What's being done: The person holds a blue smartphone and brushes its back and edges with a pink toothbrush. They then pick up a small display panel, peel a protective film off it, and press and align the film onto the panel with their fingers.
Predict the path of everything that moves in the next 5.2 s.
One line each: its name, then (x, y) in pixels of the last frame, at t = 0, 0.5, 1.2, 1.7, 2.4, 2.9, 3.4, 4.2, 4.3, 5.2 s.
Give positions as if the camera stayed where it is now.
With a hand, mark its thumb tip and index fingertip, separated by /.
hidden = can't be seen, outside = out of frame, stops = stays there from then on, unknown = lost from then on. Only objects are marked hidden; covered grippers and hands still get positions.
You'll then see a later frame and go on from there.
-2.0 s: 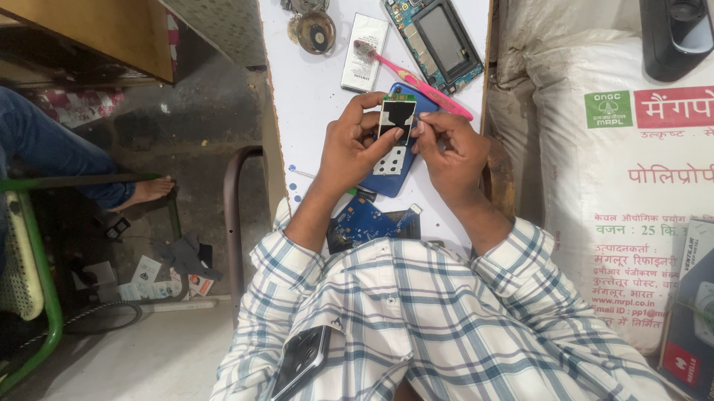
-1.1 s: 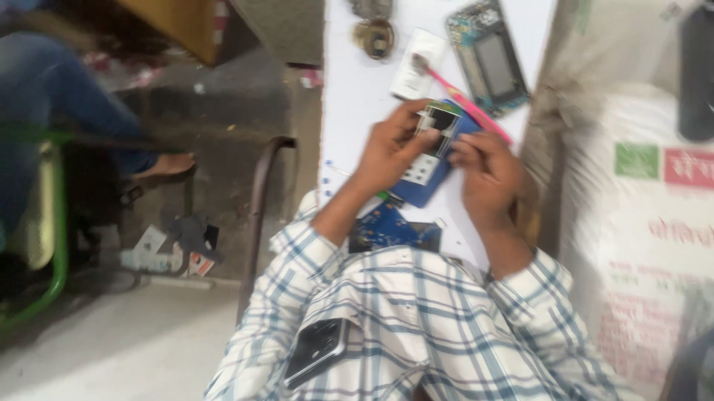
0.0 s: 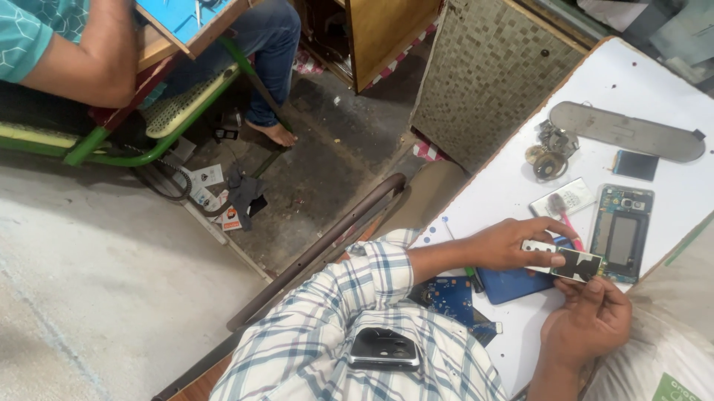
small display panel with white keypad board: (562, 261) (565, 250) (562, 239) (563, 244) (538, 244) (545, 252) (547, 261) stops
left hand: (562, 262)/(574, 237) (555, 272)/(573, 223) (553, 254)/(560, 210) (555, 255)/(570, 240) (533, 245)/(543, 246) (538, 255)/(541, 259) (539, 266)/(542, 265) (539, 268)/(536, 267) stops
right hand: (599, 282)/(592, 281) (594, 279)/(587, 277) (564, 276)/(572, 274) (557, 280)/(563, 275) (543, 294)/(548, 287) (539, 290)/(547, 288) (538, 292)/(546, 288) (533, 290)/(541, 286) (533, 290)/(540, 284) (530, 290)/(536, 282)

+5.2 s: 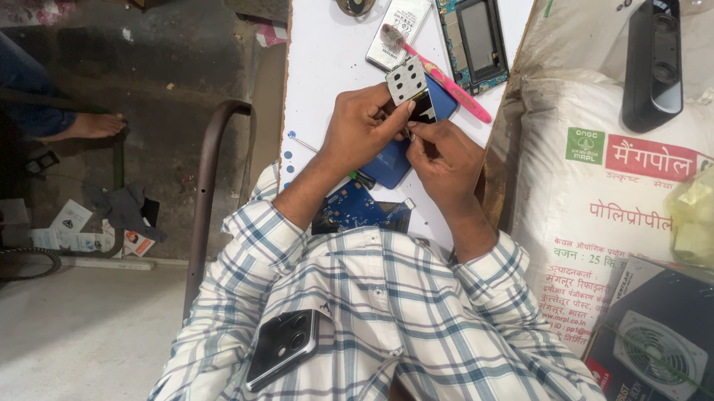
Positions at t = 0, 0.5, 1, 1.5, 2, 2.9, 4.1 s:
small display panel with white keypad board: (414, 96) (414, 95) (413, 94) (412, 93) (412, 91) (407, 91) (401, 81)
left hand: (410, 103)/(408, 105) (409, 102)/(409, 102) (409, 101)/(407, 104) (410, 101)/(407, 105) (409, 99)/(406, 103) (406, 99)/(398, 110) (398, 92)/(399, 90)
right hand: (414, 134)/(413, 124) (414, 135)/(414, 127) (416, 138)/(414, 129) (414, 138)/(415, 130) (415, 136)/(414, 131) (426, 131)/(427, 121) (416, 130)/(421, 123)

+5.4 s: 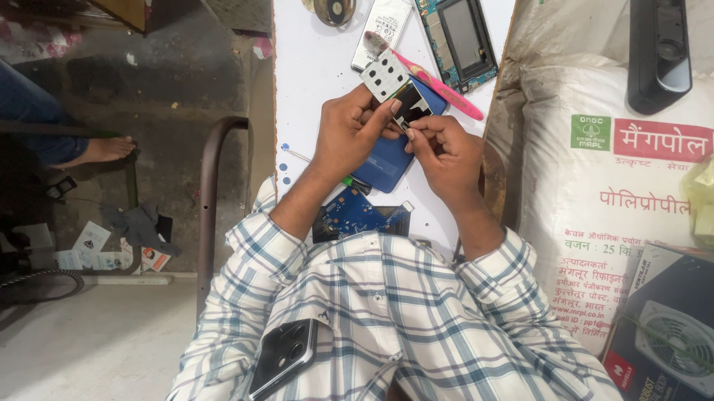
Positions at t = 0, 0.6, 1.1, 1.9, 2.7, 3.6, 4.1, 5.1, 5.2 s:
small display panel with white keypad board: (398, 91) (394, 92) (396, 93) (392, 95) (396, 103) (400, 109) (399, 108) (397, 98) (395, 97)
thin metal pry tool: hidden hidden hidden (417, 135) (408, 152) (413, 149) (404, 156) hidden hidden
right hand: (411, 133)/(414, 127) (413, 133)/(418, 126) (411, 134)/(415, 127) (414, 131)/(417, 125) (398, 140)/(400, 136) (404, 140)/(409, 136) (397, 145)/(401, 142) (475, 115)/(478, 115) (507, 100)/(504, 99)

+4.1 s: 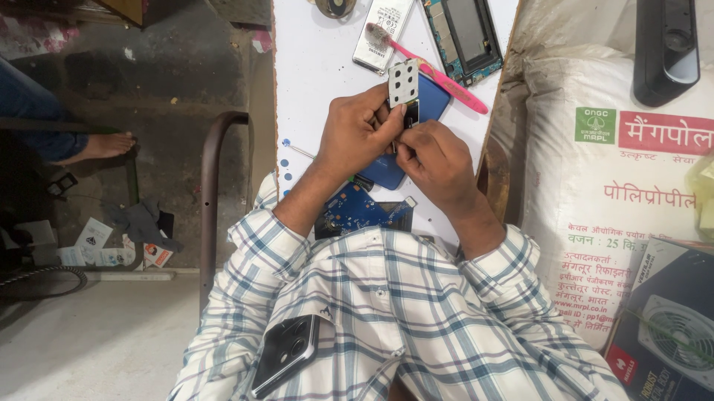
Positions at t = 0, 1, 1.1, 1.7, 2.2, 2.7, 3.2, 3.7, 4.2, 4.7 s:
small display panel with white keypad board: (404, 102) (401, 92) (400, 90) (394, 92) (393, 93) (396, 100) (390, 110) stops
thin metal pry tool: (408, 150) hidden hidden (536, 80) (436, 122) (436, 122) (432, 121) (431, 129) hidden hidden
left hand: (401, 106)/(404, 96) (395, 93)/(401, 97) (393, 92)/(399, 94) (386, 92)/(391, 97) (385, 93)/(387, 94) (393, 106)/(392, 91) (398, 117)/(389, 99) (397, 120)/(388, 103) stops
right hand: (401, 139)/(405, 136) (481, 109)/(483, 108) (513, 94)/(510, 92) (533, 87)/(525, 82) (436, 127)/(441, 122) (432, 120)/(439, 117) (428, 120)/(434, 118) (422, 121)/(428, 121) stops

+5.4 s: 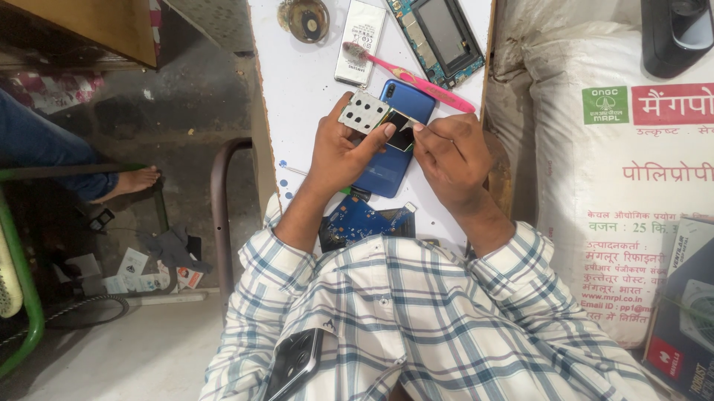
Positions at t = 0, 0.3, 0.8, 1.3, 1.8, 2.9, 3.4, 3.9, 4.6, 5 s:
small display panel with white keypad board: (382, 120) (380, 119) (384, 121) (385, 119) (382, 118) (382, 119) (380, 118) (378, 118) (366, 110) (366, 112)
left hand: (391, 127)/(380, 109) (390, 127)/(379, 107) (392, 128)/(377, 122) (393, 125)/(379, 121) (391, 123)/(380, 120) (387, 123)/(374, 110) (385, 121)/(372, 109) (382, 122)/(371, 114) (368, 111)/(358, 91) (370, 116)/(357, 94)
right hand: (416, 129)/(417, 128) (416, 128)/(416, 127) (419, 127)/(419, 126) (420, 124)/(421, 124) (418, 124)/(419, 124) (418, 125)/(419, 122) (416, 125)/(418, 122) (415, 126)/(417, 122) (437, 118)/(442, 114) (431, 120)/(437, 112)

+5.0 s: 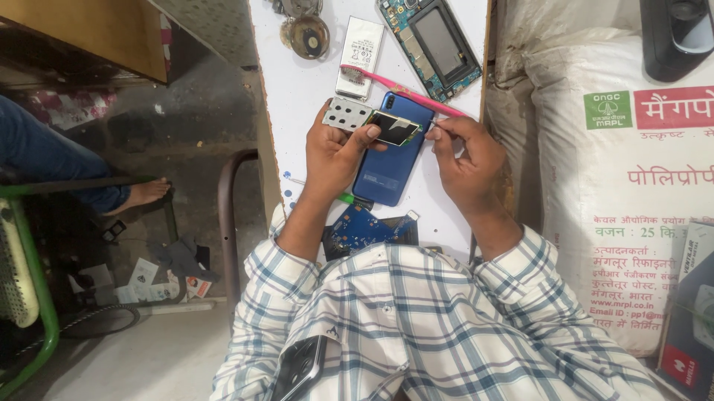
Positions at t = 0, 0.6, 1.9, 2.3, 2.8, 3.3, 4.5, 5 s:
small display panel with white keypad board: (370, 123) (377, 128) (393, 126) (394, 123) (400, 130) (402, 132) (402, 139) (402, 140)
left hand: (375, 126)/(362, 105) (374, 131)/(366, 127) (390, 136)/(388, 113) (386, 128)/(382, 112) (394, 133)/(387, 122) (397, 136)/(390, 126) (397, 133)/(399, 122) (396, 132)/(399, 123)
right hand: (434, 130)/(440, 122) (433, 127)/(433, 115) (450, 128)/(456, 98) (444, 127)/(448, 123) (438, 127)/(447, 120) (440, 125)/(448, 119) (442, 123)/(445, 124) (439, 125)/(443, 124)

